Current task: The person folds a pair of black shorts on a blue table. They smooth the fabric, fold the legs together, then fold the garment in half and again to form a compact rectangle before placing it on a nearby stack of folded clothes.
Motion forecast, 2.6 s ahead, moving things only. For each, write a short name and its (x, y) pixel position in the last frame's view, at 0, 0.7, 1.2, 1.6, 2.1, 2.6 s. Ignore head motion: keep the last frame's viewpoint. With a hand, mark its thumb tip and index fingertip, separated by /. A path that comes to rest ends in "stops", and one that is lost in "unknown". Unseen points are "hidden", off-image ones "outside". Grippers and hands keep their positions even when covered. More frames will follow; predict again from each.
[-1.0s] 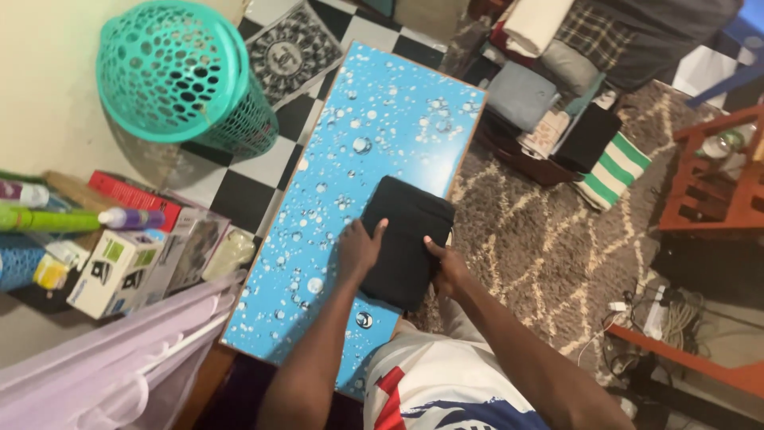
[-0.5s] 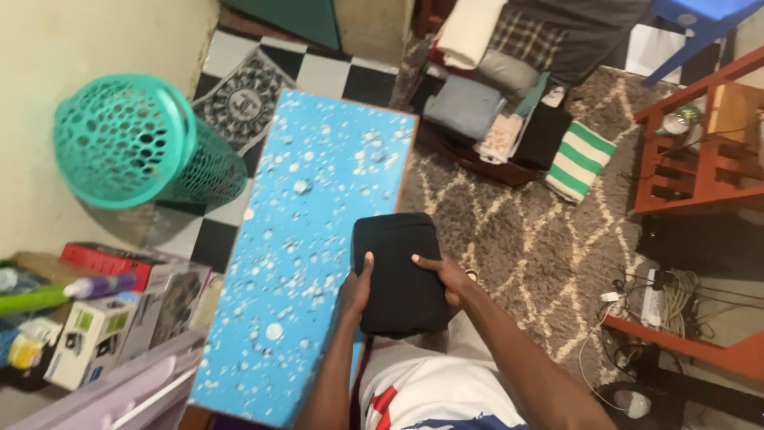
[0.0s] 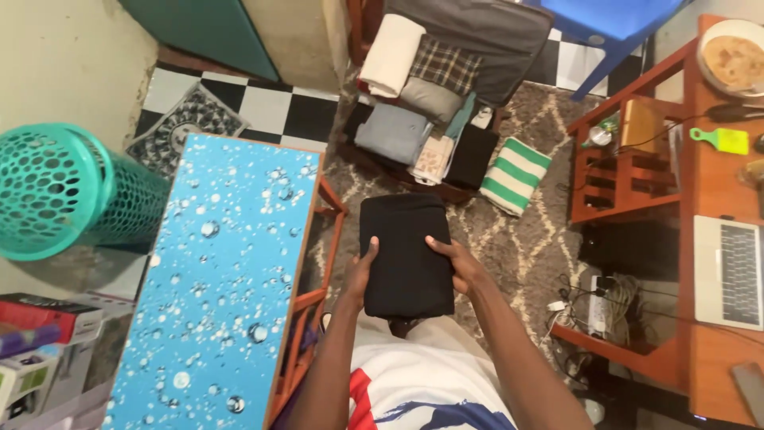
folded black shorts: (406, 257) (438, 180) (436, 116) (418, 95) (432, 77) (434, 75)
left hand: (376, 240)/(384, 246) (406, 159)/(413, 176) (408, 105)/(411, 122) (397, 75)/(397, 92) (415, 55)/(404, 69) (428, 84)/(425, 63)
right hand: (430, 239)/(419, 239) (469, 162)/(460, 171) (475, 123)/(470, 136) (453, 105)/(450, 111) (442, 101)/(448, 106) (427, 72)/(431, 62)

